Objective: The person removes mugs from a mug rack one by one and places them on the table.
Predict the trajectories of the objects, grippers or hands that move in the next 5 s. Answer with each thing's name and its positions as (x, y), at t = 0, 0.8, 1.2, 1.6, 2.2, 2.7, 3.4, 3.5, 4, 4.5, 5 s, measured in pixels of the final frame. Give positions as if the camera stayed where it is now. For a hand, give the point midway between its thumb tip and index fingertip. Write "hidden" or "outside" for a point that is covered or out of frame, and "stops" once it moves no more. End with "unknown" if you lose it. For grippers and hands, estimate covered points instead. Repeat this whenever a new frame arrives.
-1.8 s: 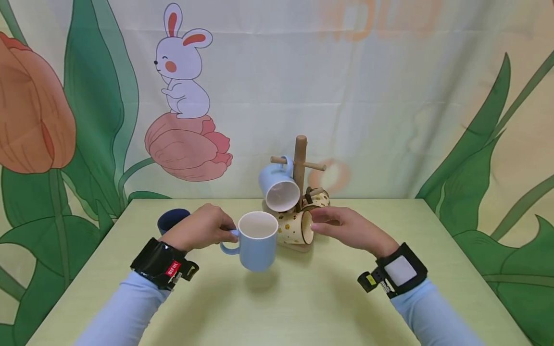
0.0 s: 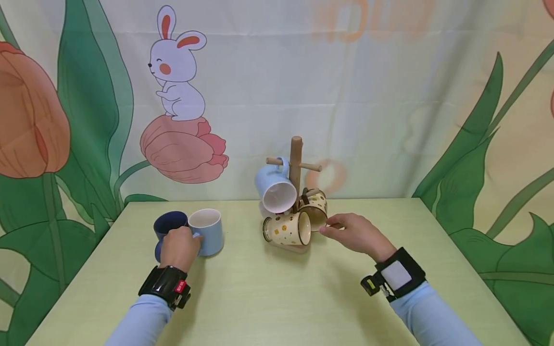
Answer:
left hand: (200, 233) (201, 233) (200, 230) (213, 209) (244, 181) (263, 163) (268, 167) stops
right hand: (311, 221) (310, 221) (311, 219) (313, 210) (312, 184) (302, 170) (303, 171) (304, 171) (304, 171) stops

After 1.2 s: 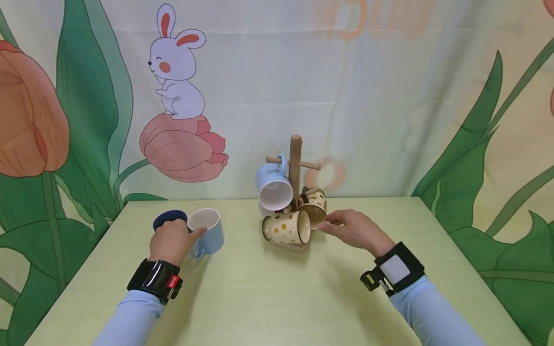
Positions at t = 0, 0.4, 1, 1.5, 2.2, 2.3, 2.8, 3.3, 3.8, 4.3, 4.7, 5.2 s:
light blue mug: (274, 186) (274, 186) (274, 186) (274, 186) (274, 186) (274, 186) (274, 186) (277, 189) (281, 191) (282, 191) (285, 193) (287, 196)
left hand: (200, 228) (213, 208) (244, 180) (263, 161) (268, 166) (268, 166) (269, 165) (269, 166) (269, 169) (270, 169) (271, 172) (274, 174)
right hand: (311, 218) (313, 209) (311, 183) (302, 169) (303, 170) (303, 170) (304, 170) (305, 168) (306, 166) (305, 163) (305, 159) (303, 157)

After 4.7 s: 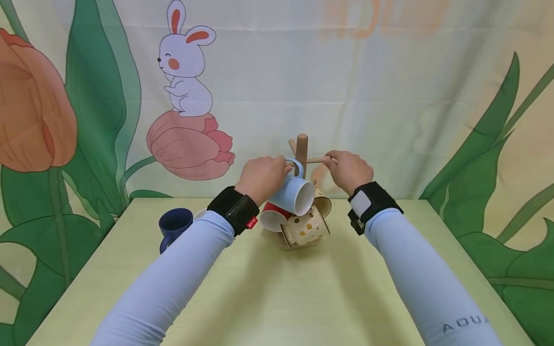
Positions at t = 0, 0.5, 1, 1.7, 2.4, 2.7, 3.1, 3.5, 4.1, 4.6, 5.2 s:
light blue mug: (293, 194) (295, 197) (296, 195) (288, 194) (284, 196) (286, 196) (286, 195) (300, 196) (304, 195) (308, 193) (312, 192)
wooden mug rack: (301, 175) (299, 174) (300, 172) (299, 165) (300, 154) (300, 154) (299, 156) (299, 172) (298, 174) stops
left hand: (278, 172) (282, 174) (283, 174) (260, 158) (277, 150) (279, 153) (276, 155) (274, 158) (271, 160) stops
right hand: (314, 159) (311, 157) (312, 156) (288, 172) (284, 175) (284, 176) (289, 177) (297, 178) (304, 176) (307, 173) (309, 171)

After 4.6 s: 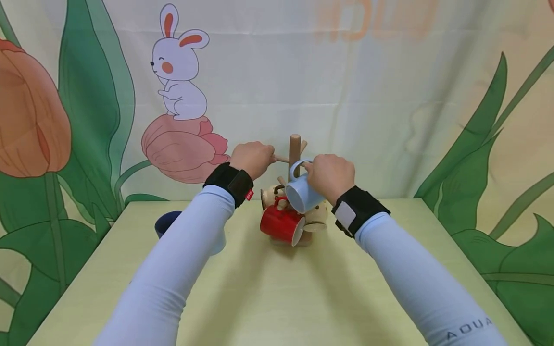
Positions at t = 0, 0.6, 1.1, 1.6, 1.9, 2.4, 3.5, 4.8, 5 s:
light blue mug: (304, 192) (307, 192) (309, 189) (310, 188) (310, 188) (310, 188) (313, 185) (329, 180) (333, 181)
left hand: (267, 162) (268, 164) (269, 166) (270, 168) (269, 168) (261, 173) (250, 210) stops
right hand: (302, 173) (304, 171) (306, 169) (307, 167) (306, 166) (316, 168) (310, 181) (322, 177) (325, 177)

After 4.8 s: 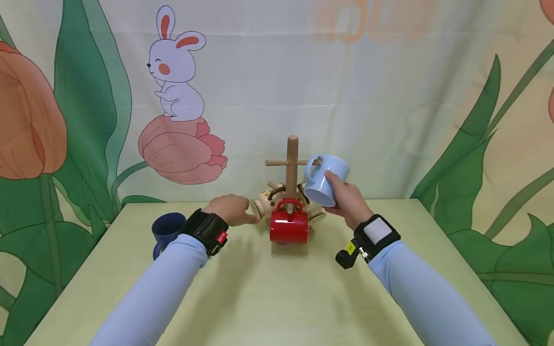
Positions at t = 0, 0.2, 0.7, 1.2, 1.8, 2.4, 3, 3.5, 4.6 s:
light blue mug: (326, 181) (330, 182) (330, 191) (317, 204) (303, 212) (296, 213) (287, 213) (256, 209) (142, 192)
left hand: (249, 213) (250, 213) (253, 210) (260, 213) (273, 209) (274, 217) (264, 217) (238, 215) (142, 201)
right hand: (319, 178) (322, 178) (323, 187) (311, 197) (298, 204) (292, 206) (290, 212) (301, 232) (305, 243)

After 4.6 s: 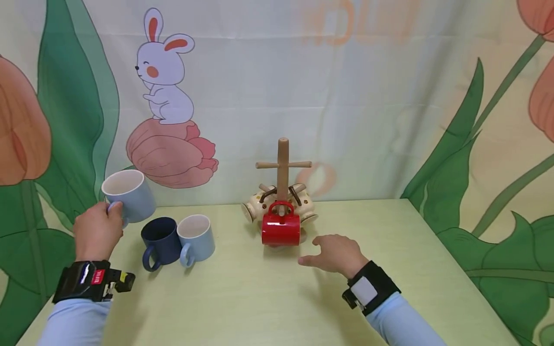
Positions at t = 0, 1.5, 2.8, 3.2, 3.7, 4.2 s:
light blue mug: (130, 196) (127, 239) stops
left hand: (130, 206) (130, 242) (206, 203) (236, 202) (249, 196) (258, 186)
right hand: (297, 246) (299, 247) (299, 241) (295, 232) (282, 223) (275, 216)

